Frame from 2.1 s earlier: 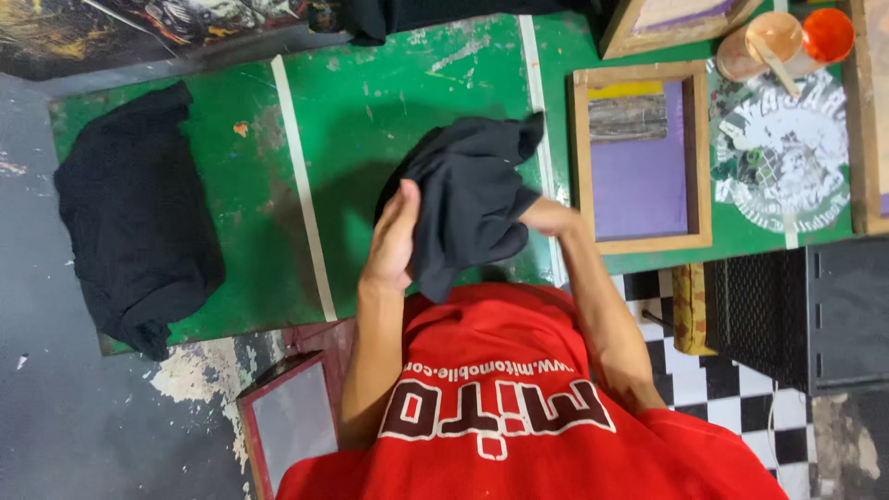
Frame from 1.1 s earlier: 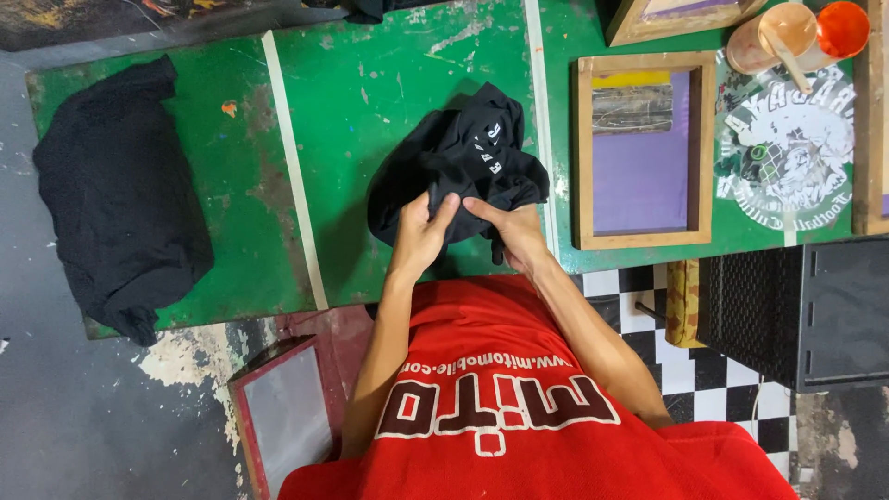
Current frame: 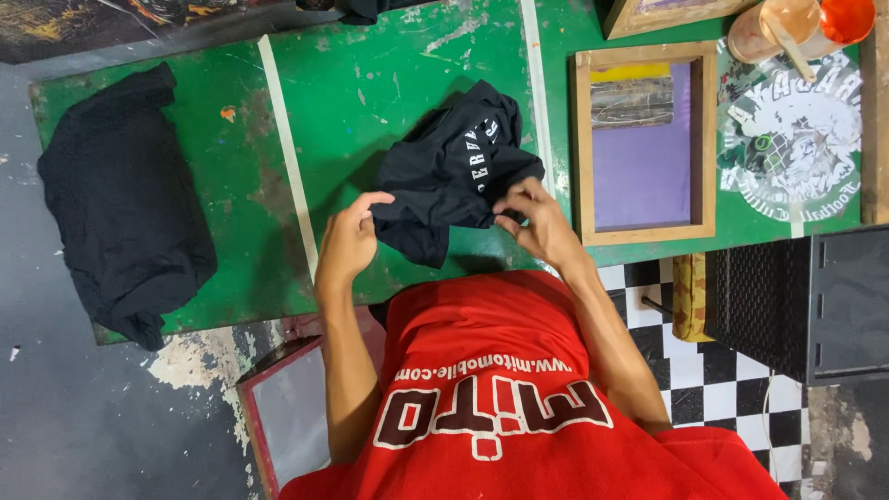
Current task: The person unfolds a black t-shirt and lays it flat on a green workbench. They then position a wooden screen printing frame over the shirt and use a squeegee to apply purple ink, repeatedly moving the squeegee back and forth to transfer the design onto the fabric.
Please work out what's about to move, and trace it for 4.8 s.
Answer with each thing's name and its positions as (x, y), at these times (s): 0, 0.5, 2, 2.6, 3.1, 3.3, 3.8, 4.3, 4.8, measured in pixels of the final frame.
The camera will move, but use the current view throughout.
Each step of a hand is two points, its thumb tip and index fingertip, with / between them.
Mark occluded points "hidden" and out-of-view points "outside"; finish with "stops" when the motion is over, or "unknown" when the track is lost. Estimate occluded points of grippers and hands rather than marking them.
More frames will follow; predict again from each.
left hand: (364, 222)/(392, 200) (380, 168)/(393, 179) (405, 229)/(393, 200) (465, 225)/(466, 218) (463, 217)/(459, 184) (465, 224)/(463, 192) (437, 210)/(446, 199) (471, 224)/(488, 212) (450, 249)/(445, 197)
right hand: (495, 223)/(494, 211) (519, 141)/(480, 169) (493, 208)/(488, 198) (500, 212)/(505, 201) (473, 226)/(470, 217) (476, 225)/(471, 226) (578, 134)/(572, 127) (494, 208)/(528, 166) (433, 236)/(423, 216)

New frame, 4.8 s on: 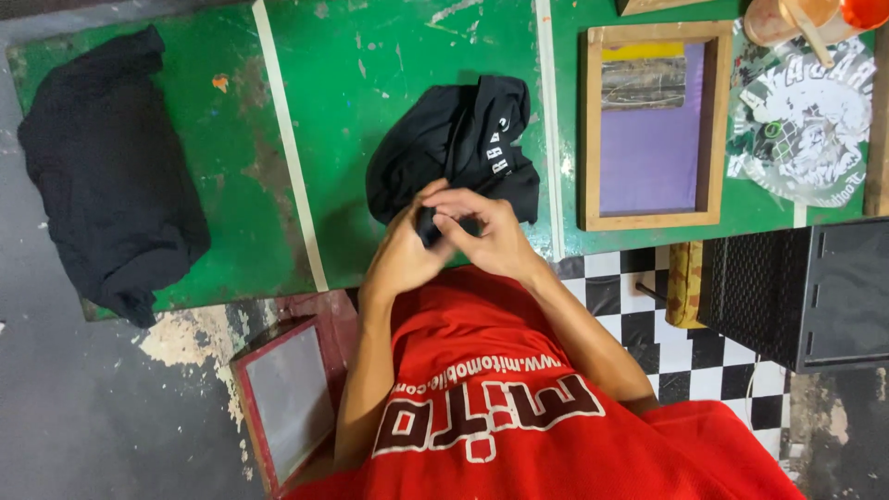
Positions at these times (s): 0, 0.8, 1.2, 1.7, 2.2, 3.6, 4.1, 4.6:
black t-shirt with white lettering: (453, 150) (456, 165) (465, 192) (472, 185) (472, 192) (463, 189) stops
left hand: (450, 237)/(446, 182) (432, 218)/(427, 161) (449, 235)/(455, 225) (460, 248)/(455, 238) (445, 234)/(433, 231) (444, 220)/(449, 226) (449, 216)/(451, 214) (449, 238)/(450, 245)
right hand: (433, 223)/(423, 202) (477, 224)/(474, 226) (506, 220)/(505, 219) (482, 242)/(482, 238) (501, 231)/(508, 236) (479, 233)/(478, 236) (486, 225)/(484, 230) (488, 247)/(491, 250)

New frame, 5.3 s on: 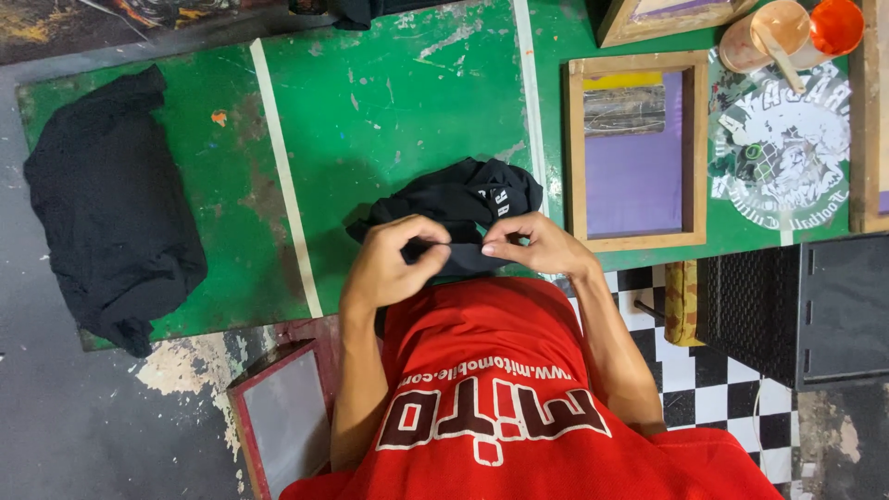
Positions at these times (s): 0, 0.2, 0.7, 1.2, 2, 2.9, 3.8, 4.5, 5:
black t-shirt with white lettering: (453, 208) (449, 206) (435, 208) (450, 213) (454, 205) (471, 211) (479, 209) (470, 239) (470, 222)
left hand: (443, 252)/(449, 246) (465, 256)/(464, 249) (458, 239)/(470, 238) (472, 247)/(467, 200) (462, 257)/(462, 262) (467, 276)/(468, 236) (478, 256)/(461, 208) (413, 312)/(412, 316) (488, 296)/(481, 261)
right hand: (488, 253)/(487, 254) (479, 255)/(479, 258) (475, 221)/(483, 190) (484, 229)/(479, 221) (485, 262)/(489, 265) (501, 267)/(519, 277) (498, 213)/(491, 202) (518, 319)/(521, 321) (495, 287)/(500, 300)

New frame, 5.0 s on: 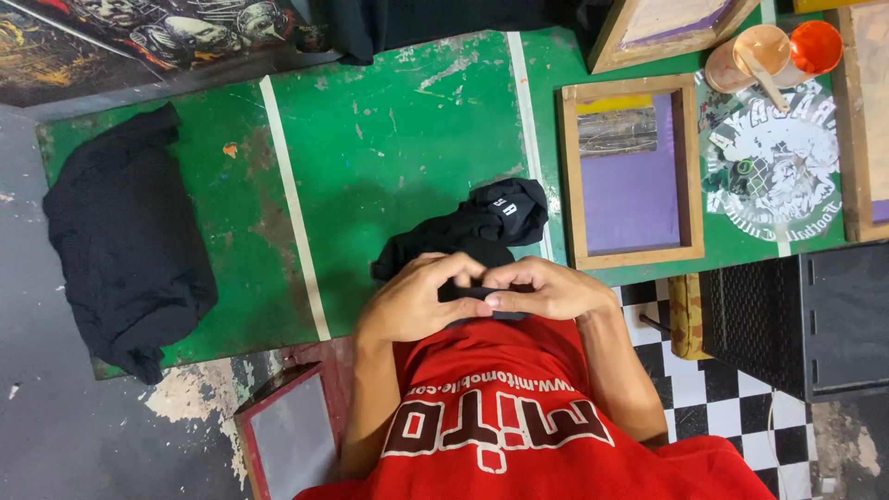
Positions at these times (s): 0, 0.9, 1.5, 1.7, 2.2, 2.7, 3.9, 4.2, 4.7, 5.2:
left hand: (484, 311)/(478, 276) (420, 296)/(408, 303) (446, 304)/(439, 299) (476, 302)/(462, 300) (461, 316)/(452, 311) (433, 311)/(414, 318) (420, 304)/(403, 318) (454, 297)/(446, 299) (448, 287)/(444, 293) (465, 293)/(450, 300)
right hand: (492, 302)/(497, 314) (520, 292)/(519, 303) (507, 294)/(506, 300) (491, 296)/(486, 300) (489, 299)/(491, 305) (542, 220)/(549, 187) (550, 259)/(552, 266) (476, 291)/(460, 249) (491, 275)/(492, 280) (475, 300)/(467, 276)

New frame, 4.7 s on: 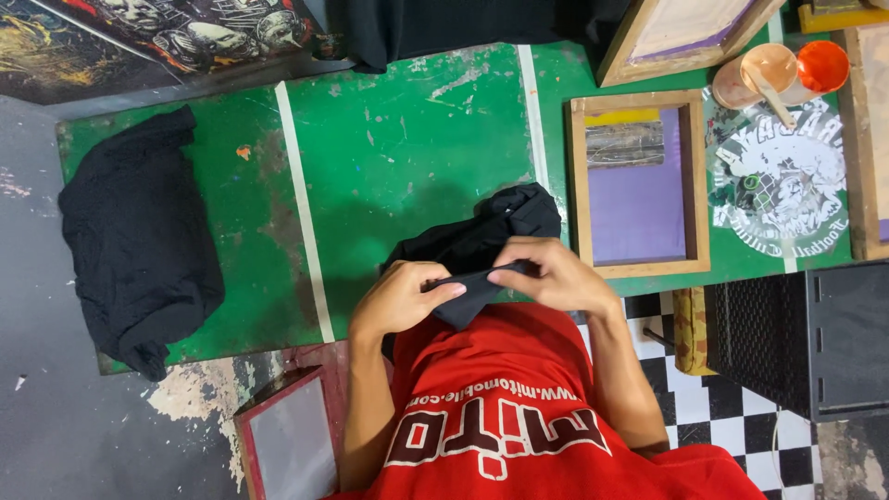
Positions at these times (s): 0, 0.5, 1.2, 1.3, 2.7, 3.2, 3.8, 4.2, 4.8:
left hand: (453, 290)/(448, 297) (470, 297)/(455, 303) (466, 310)/(432, 315) (463, 310)/(426, 317) (465, 286)/(442, 303) (465, 294)/(433, 312) (451, 290)/(438, 312) (454, 288)/(452, 298) (464, 269)/(469, 264)
right hand: (496, 279)/(497, 284) (480, 304)/(472, 280) (531, 271)/(537, 269) (535, 268)/(541, 268) (563, 239)/(565, 243) (517, 260)/(515, 225) (517, 262)/(525, 274) (543, 240)/(542, 245) (476, 271)/(475, 259)

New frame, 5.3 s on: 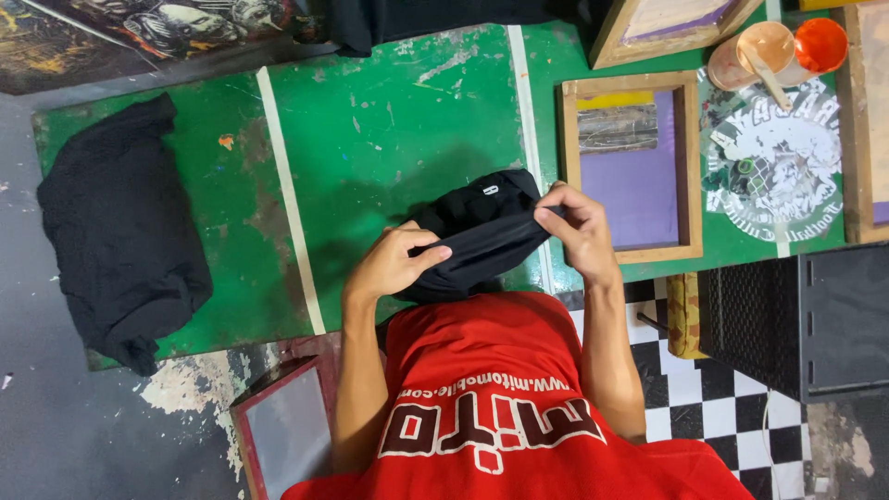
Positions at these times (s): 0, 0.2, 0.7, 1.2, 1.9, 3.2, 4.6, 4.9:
black t-shirt with white lettering: (475, 236) (466, 237) (471, 235) (464, 233) (468, 230) (465, 290) (442, 291) (446, 295)
left hand: (442, 253)/(439, 257) (446, 250)/(433, 262) (429, 252)/(425, 265) (442, 256)/(442, 258) (456, 269)/(443, 274) (410, 263)/(422, 248) (354, 249)/(335, 265) (372, 278)/(370, 276)
right hand: (536, 214)/(534, 214) (489, 251)/(484, 202) (541, 215)/(542, 219) (489, 249)/(491, 249) (472, 278)/(457, 239) (450, 263)/(456, 209) (505, 254)/(506, 260) (496, 267)/(497, 274)

